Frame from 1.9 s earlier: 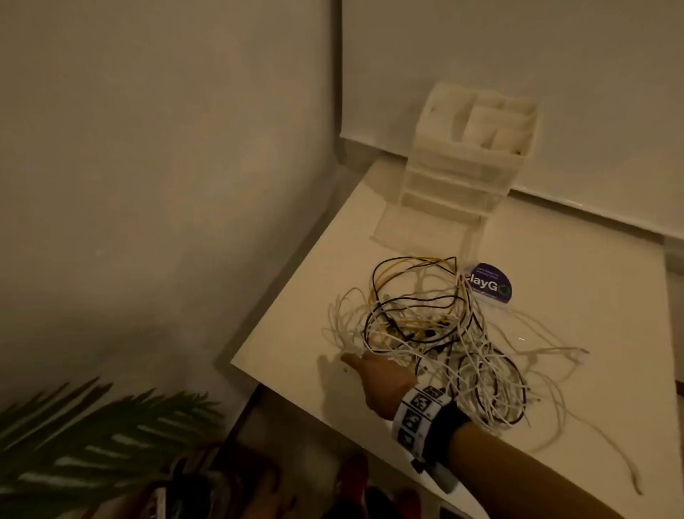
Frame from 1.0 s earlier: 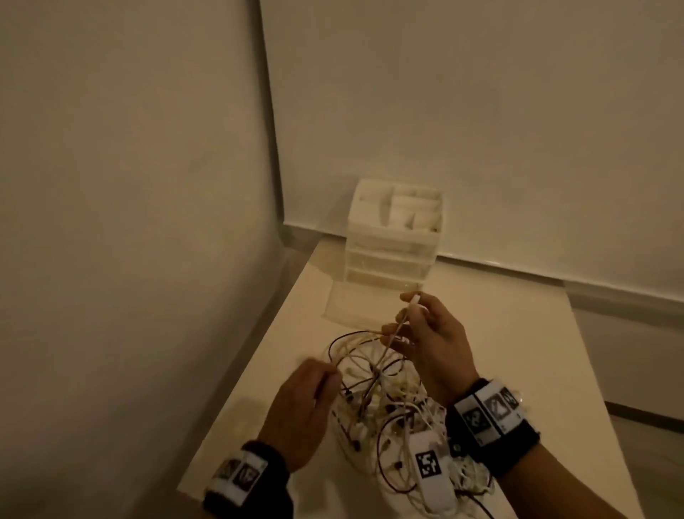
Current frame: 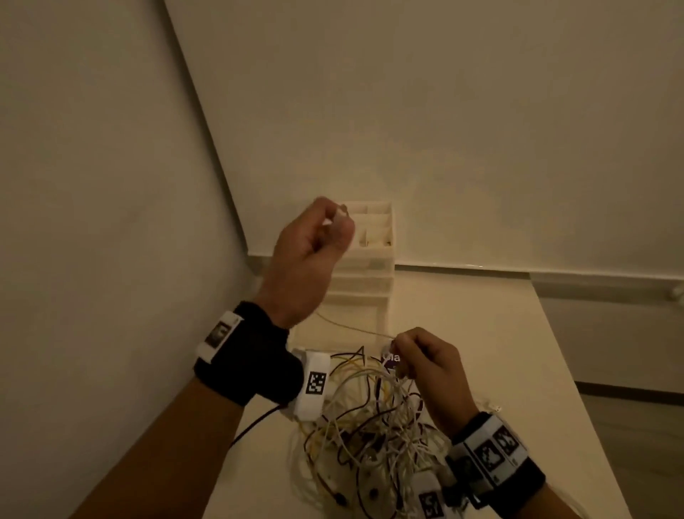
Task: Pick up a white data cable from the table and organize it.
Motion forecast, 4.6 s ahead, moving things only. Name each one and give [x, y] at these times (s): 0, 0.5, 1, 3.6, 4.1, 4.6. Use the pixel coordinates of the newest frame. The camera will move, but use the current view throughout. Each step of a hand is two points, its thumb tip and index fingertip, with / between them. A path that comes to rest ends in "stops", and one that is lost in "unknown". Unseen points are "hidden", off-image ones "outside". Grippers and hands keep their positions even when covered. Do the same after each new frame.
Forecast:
white data cable: [353, 329] [405, 294] [360, 273] hidden [575, 475] [504, 414]
white data cable: [546, 486] [546, 486] [546, 486] [546, 486] [543, 485] [527, 484]
left hand: [349, 221]/[344, 237] [408, 290]/[399, 305] [310, 203]/[309, 185] unknown
right hand: [400, 335]/[395, 357] [429, 293]/[410, 305] [393, 351]/[382, 369] unknown

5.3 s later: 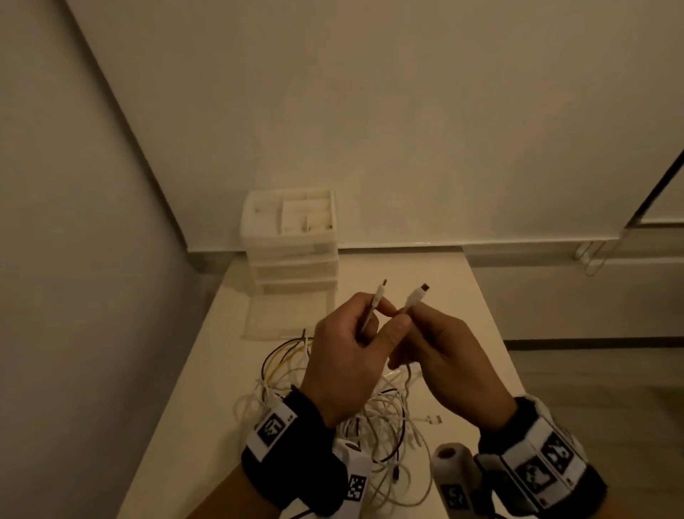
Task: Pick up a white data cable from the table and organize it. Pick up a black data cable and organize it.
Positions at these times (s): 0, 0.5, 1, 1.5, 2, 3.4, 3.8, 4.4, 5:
white data cable: [377, 297] [328, 259] [341, 265] [364, 255] [283, 228] [339, 309] hidden hidden outside
white data cable: [413, 302] [355, 321] [370, 346] [388, 291] [363, 285] [365, 342] hidden hidden [51, 511]
left hand: [405, 316]/[397, 314] [331, 267]/[353, 287] [363, 288]/[358, 290] [367, 262]/[368, 273] [302, 237]/[294, 214] [347, 308]/[352, 309] unknown
right hand: [399, 319]/[389, 339] [368, 339]/[359, 362] [383, 333]/[404, 362] [401, 312]/[384, 328] [398, 334]/[395, 355] [380, 342]/[391, 375] unknown

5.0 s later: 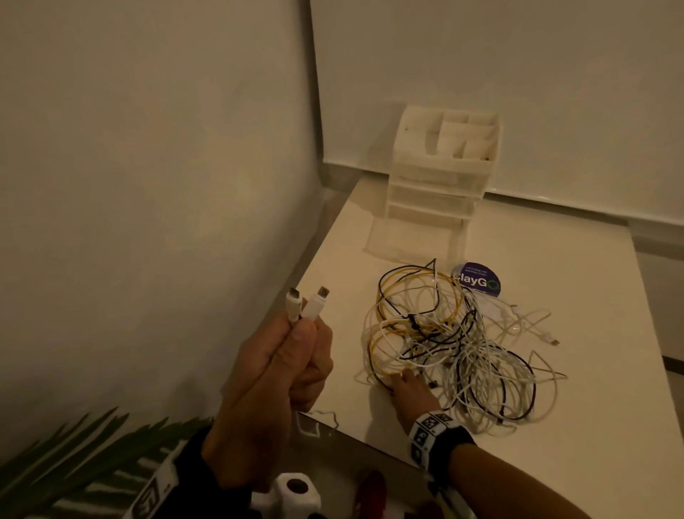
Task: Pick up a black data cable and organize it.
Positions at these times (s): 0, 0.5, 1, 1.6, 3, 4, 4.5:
white data cable: [294, 307] [310, 394] [376, 362] [480, 191] [483, 213] [471, 209] [557, 222]
white data cable: [313, 307] [323, 400] [379, 377] [486, 189] [485, 223] [474, 219] [568, 223]
black data cable: [383, 380] [411, 344] [452, 317] [552, 207] [495, 215] [527, 167] [482, 191]
left hand: [310, 328]/[308, 373] [323, 299]/[312, 347] [396, 258]/[388, 299] [489, 207]/[482, 239] [474, 72]/[494, 107] [516, 75]/[512, 95] [539, 222]/[549, 225]
right hand: [403, 394]/[395, 376] [402, 364]/[405, 359] [471, 307]/[472, 321] [600, 143]/[611, 172] [519, 276]/[505, 283] [551, 257]/[532, 274] [564, 220]/[547, 239]

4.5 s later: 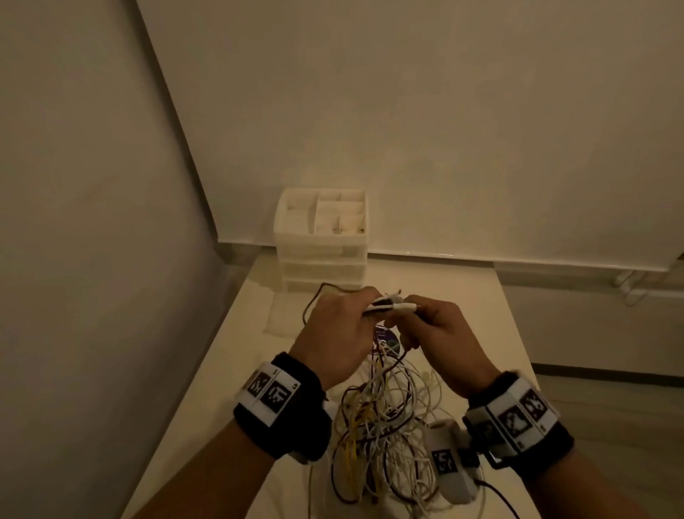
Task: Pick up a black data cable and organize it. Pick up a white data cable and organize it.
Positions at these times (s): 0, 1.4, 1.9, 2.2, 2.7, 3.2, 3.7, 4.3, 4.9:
white data cable: [393, 307] [354, 272] [334, 293] [320, 307] [291, 336] outside outside outside [295, 322]
white data cable: [402, 307] [343, 264] [333, 288] [325, 305] [310, 340] outside outside outside [299, 320]
black data cable: [324, 287] [371, 302] [348, 354] [330, 397] [285, 500] outside outside outside [289, 467]
white data cable: hidden hidden hidden hidden hidden hidden hidden [336, 476] [380, 375]
left hand: [378, 310]/[388, 311] [346, 275]/[344, 279] unknown
right hand: [397, 306]/[387, 326] [381, 349]/[373, 363] unknown

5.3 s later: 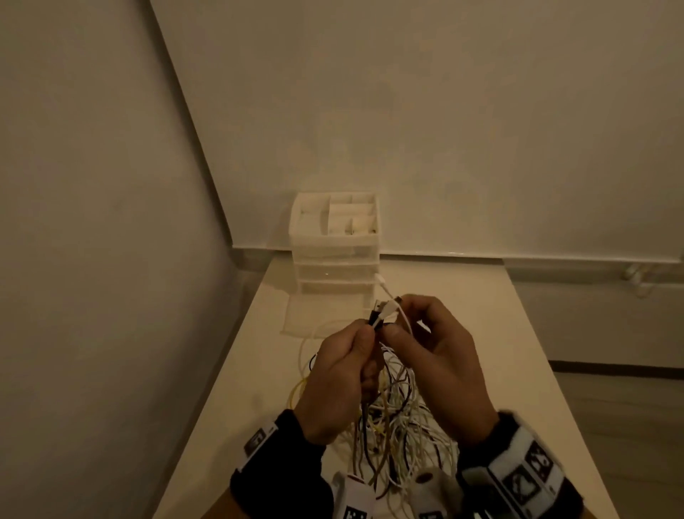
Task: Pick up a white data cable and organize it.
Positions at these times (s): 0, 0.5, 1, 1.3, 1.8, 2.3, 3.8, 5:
white data cable: [385, 311] [392, 312] [383, 295] [372, 306] [271, 342] [385, 324] [383, 283] [370, 298]
white data cable: [390, 308] [396, 309] [386, 294] [376, 306] [276, 350] [390, 319] [389, 278] [375, 294]
black data cable: [364, 433] [372, 434] [394, 416] [392, 429] [283, 333] [390, 324] [351, 489] [334, 501]
white data cable: [398, 303] [379, 299] [371, 305] [365, 304] [312, 335] [399, 329] [407, 323] [403, 331]
left hand: [371, 322]/[382, 351] [377, 324]/[392, 354] [388, 309]/[393, 343] [375, 311]/[391, 351] [215, 207]/[244, 240] [404, 341]/[403, 335] [387, 289]/[393, 300] [365, 304]/[375, 314]
right hand: [385, 330]/[390, 314] [395, 318]/[389, 307] [404, 339]/[398, 340] [383, 360]/[395, 365] [380, 392]/[389, 418] [407, 345]/[402, 369] [423, 356]/[410, 369] [413, 356]/[403, 363]

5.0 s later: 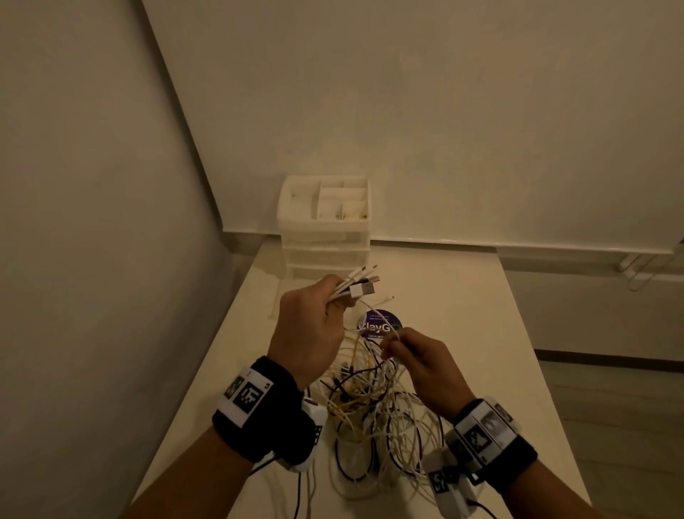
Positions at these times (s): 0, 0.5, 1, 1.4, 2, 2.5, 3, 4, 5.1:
white data cable: [347, 285] [253, 402] [269, 447] [290, 457] [335, 471] [347, 444] [327, 401] [373, 265] [317, 244]
white data cable: [353, 280] [257, 407] [272, 453] [292, 460] [338, 474] [352, 446] [331, 402] [378, 260] [323, 240]
black data cable: [299, 487] [263, 404] [282, 451] [288, 454] [336, 469] [353, 439] [335, 402] [387, 268] [345, 240]
white data cable: [383, 319] [252, 396] [268, 440] [294, 464] [331, 474] [342, 439] [324, 397] [379, 258] [332, 231]
white data cable: hidden [421, 365] [421, 365] [421, 365] [421, 365] [421, 365] [399, 359] [349, 279] [352, 306]
left hand: [342, 290]/[352, 301] [267, 280]/[257, 322] [289, 316]/[277, 352] [276, 335]/[269, 376] [312, 318]/[308, 351] [326, 304]/[333, 337] [307, 294]/[316, 325] [382, 271]/[385, 298] [340, 244]/[327, 276]

